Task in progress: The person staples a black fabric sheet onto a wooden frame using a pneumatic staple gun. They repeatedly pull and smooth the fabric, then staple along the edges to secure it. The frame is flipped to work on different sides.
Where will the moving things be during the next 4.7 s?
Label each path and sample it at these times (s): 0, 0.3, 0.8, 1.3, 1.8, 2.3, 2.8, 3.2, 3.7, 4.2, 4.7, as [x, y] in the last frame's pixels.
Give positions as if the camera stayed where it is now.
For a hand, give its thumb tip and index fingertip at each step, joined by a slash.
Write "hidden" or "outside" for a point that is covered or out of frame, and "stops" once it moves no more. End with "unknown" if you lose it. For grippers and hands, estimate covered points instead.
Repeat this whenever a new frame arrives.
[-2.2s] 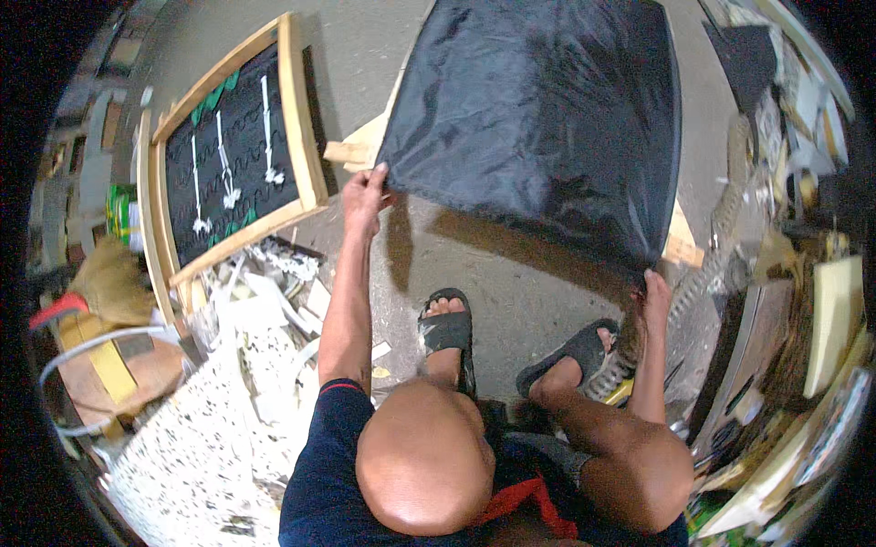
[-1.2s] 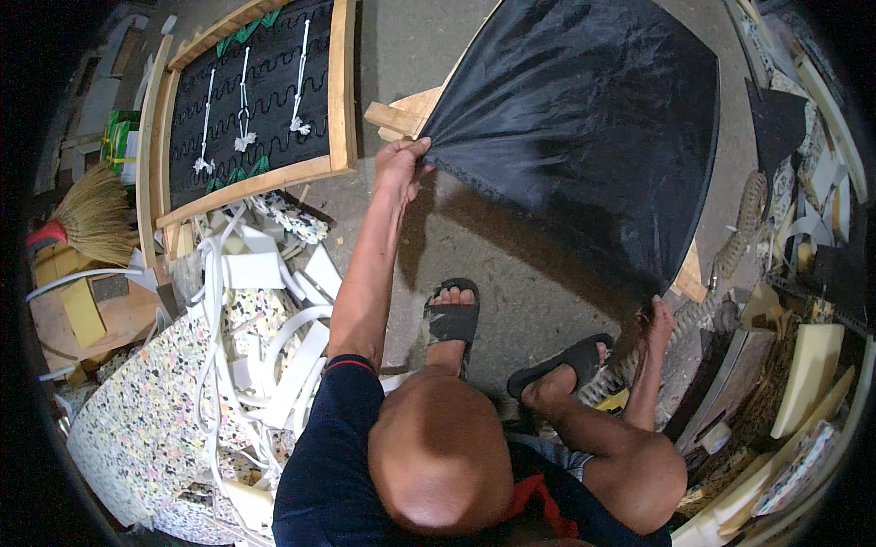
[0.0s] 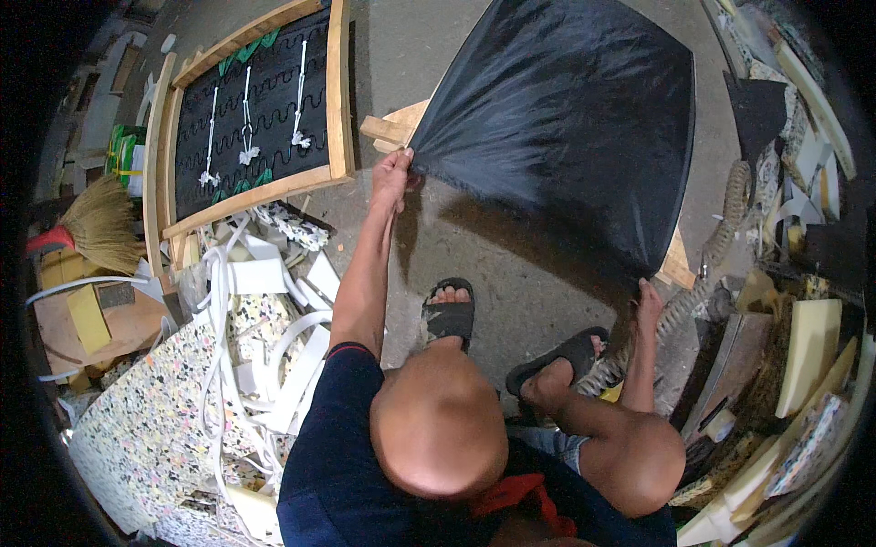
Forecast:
black fabric sheet: [569, 131] [571, 126] [568, 141] [569, 128] [574, 128] [632, 155] [623, 140] [614, 124] [623, 146] [640, 165] [654, 170]
left hand: [409, 149]/[416, 156] [410, 145]/[418, 151] [403, 157]/[408, 163] [390, 170]/[396, 177] [353, 158]/[361, 163] [618, 243]/[648, 216] [623, 272]/[651, 246] [627, 278]/[652, 251] [622, 283]/[652, 262] [630, 263]/[657, 267] [643, 273]/[648, 275]
right hand: [644, 279]/[636, 284] [642, 268]/[636, 270] [641, 282]/[632, 284] [633, 288]/[625, 294] [628, 296]/[619, 306] [637, 296]/[628, 305] [633, 291]/[624, 295] [637, 277]/[624, 285] [635, 282]/[622, 294] [633, 283]/[620, 290] [636, 286]/[625, 300]

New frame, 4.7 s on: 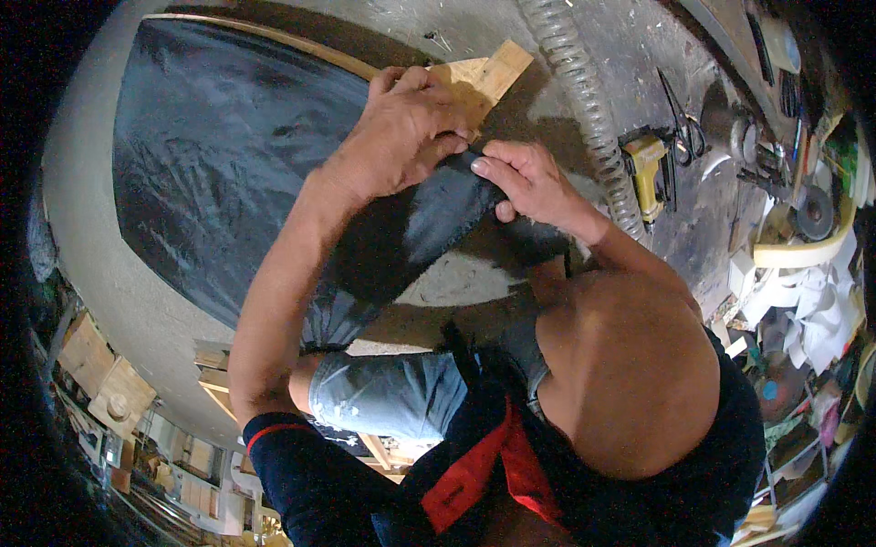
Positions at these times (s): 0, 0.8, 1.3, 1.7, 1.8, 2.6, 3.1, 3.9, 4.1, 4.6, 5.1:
black fabric sheet: [267, 157] [243, 152] [239, 145] [242, 146] [244, 145] [249, 146] [260, 164] [256, 183] [262, 182] [271, 197] [275, 205]
left hand: [454, 148]/[460, 136] [441, 188]/[437, 179] [451, 169]/[445, 162] [462, 150]/[452, 137] [457, 148]/[451, 133] [428, 129]/[431, 116] [428, 181]/[442, 148] [441, 184]/[459, 140] [444, 177]/[457, 141] stops
right hand: [474, 166]/[496, 180] [421, 163]/[419, 152] [438, 160]/[431, 160] [435, 177]/[449, 183] [435, 172]/[449, 182] [452, 151]/[460, 158] [459, 144]/[464, 152] [464, 130]/[479, 139] [488, 131]/[516, 145] [611, 187]/[632, 184] [650, 174]/[660, 168]

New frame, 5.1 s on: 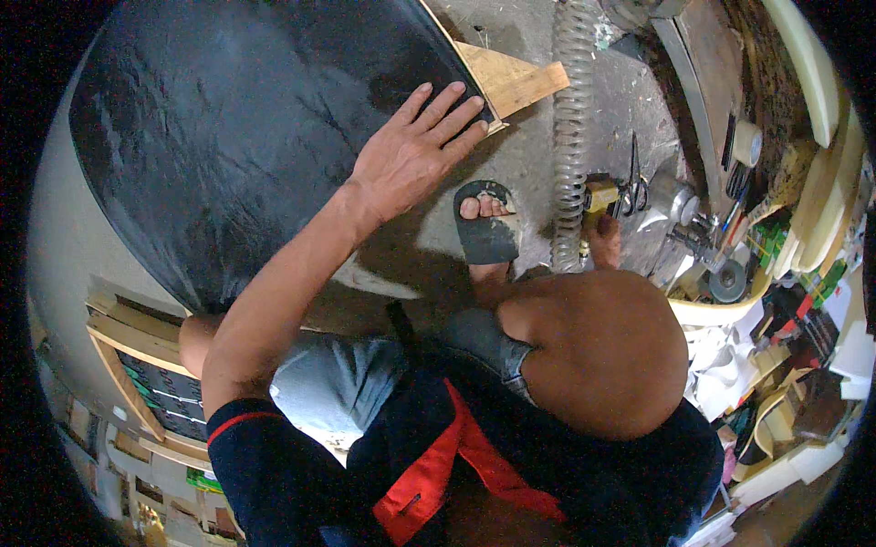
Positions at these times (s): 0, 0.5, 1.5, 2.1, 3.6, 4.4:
black fabric sheet: [260, 116] [268, 125] [267, 126] [245, 141] [198, 149] [169, 290]
yellow pneumatic staple gun: [601, 202] [590, 166] [562, 151] hidden hidden [421, 409]
left hand: [449, 154]/[479, 125] [458, 163]/[484, 127] [452, 165]/[484, 129] [363, 235]/[294, 220] [212, 302]/[225, 297] [209, 327]/[228, 311]
right hand: [592, 216]/[602, 213] [577, 202]/[588, 178] [569, 194]/[572, 167] [611, 186]/[623, 166] [377, 265]/[319, 249] [194, 298]/[194, 308]

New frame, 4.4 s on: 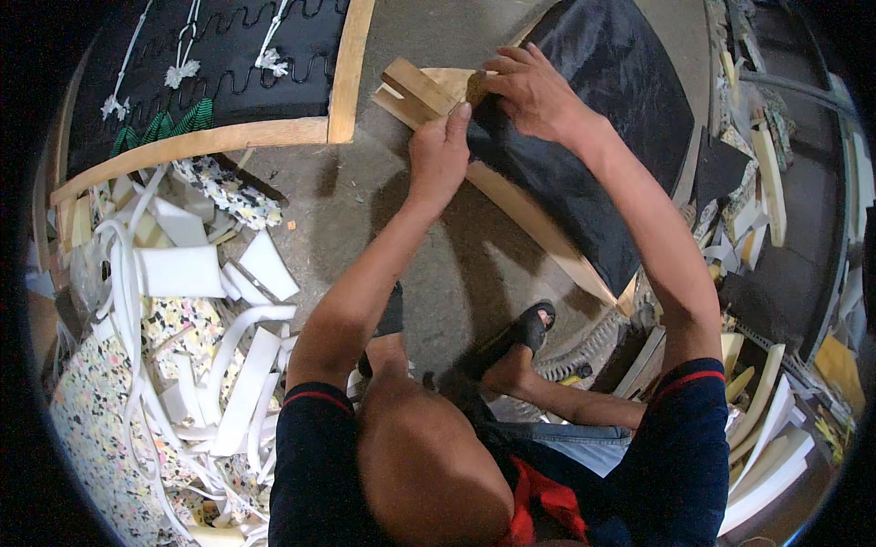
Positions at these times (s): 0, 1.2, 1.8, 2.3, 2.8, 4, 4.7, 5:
black fabric sheet: [602, 130] [613, 171] [602, 134] [593, 150] [589, 155] [573, 175] [590, 160] [589, 161]
left hand: [474, 108]/[462, 128] [502, 131]/[481, 142] [449, 123]/[438, 142] [452, 120]/[441, 139] [453, 121]/[439, 137] [461, 131]/[453, 126] [504, 99]/[516, 66] [510, 107]/[515, 83]
right hand: [507, 99]/[479, 86] [531, 116]/[516, 110] [491, 85]/[489, 65] [459, 170]/[470, 129] [462, 173]/[486, 121] [471, 111]/[467, 106] [499, 102]/[499, 100] [505, 98]/[493, 98]

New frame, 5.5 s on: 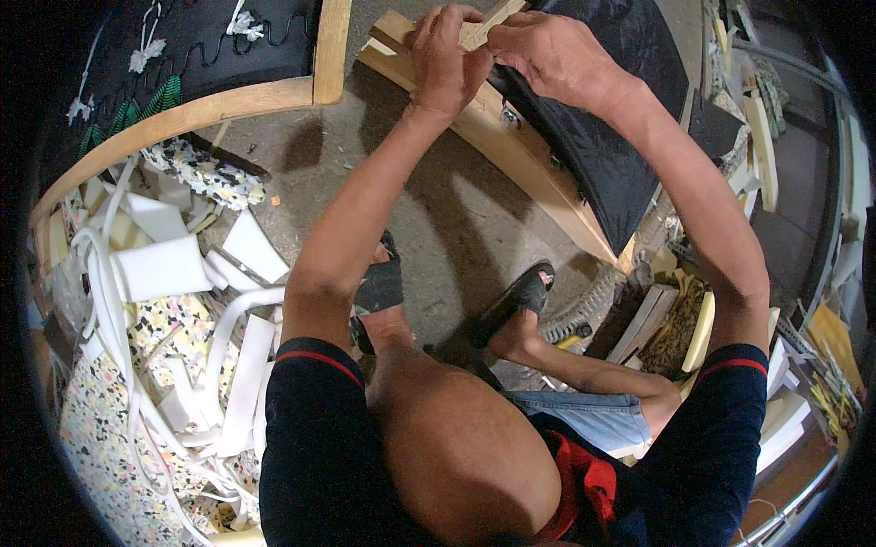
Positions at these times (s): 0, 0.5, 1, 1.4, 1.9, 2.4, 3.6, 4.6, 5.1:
black fabric sheet: [597, 126] [591, 132] [595, 123] [590, 102] [584, 101] [587, 115] [598, 119] [578, 122] [557, 101]
left hand: [511, 30]/[476, 17] [434, 44]/[409, 35] [510, 82]/[506, 73] [497, 69]/[490, 83] [494, 68]/[485, 78] [471, 67]/[451, 80] [442, 67]/[429, 71] [415, 57]/[389, 47] [392, 47]/[377, 41]
right hand: [503, 50]/[493, 44] [492, 57]/[479, 49] [493, 55]/[494, 46] [520, 19]/[480, 15] [487, 63]/[474, 57] [460, 65]/[453, 54] [460, 96]/[466, 90] [421, 92]/[425, 78] [551, 315]/[552, 325]

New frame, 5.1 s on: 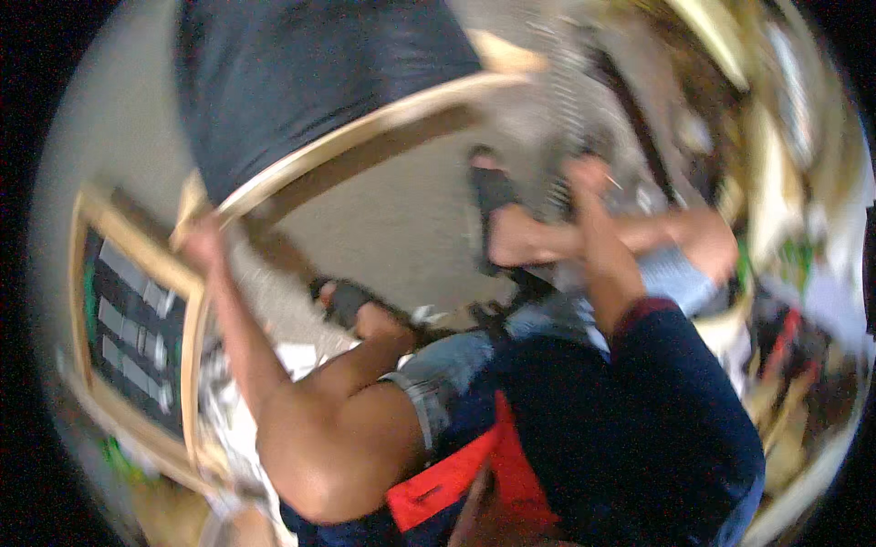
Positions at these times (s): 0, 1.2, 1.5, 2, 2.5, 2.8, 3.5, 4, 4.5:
black fabric sheet: [315, 68] [328, 57] [324, 63] [319, 64] [319, 54] [316, 45] [292, 25] stops
yellow pneumatic staple gun: [586, 167] [213, 206] [210, 213] [209, 212] [201, 217] [195, 213] hidden hidden hidden
right hand: [568, 163]/[583, 169] [252, 207]/[256, 189] [249, 209]/[253, 194] [252, 202]/[252, 190] [242, 208]/[245, 191] [241, 203]/[248, 187] [665, 106]/[661, 84] [493, 300]/[493, 261] [407, 378]/[394, 342]

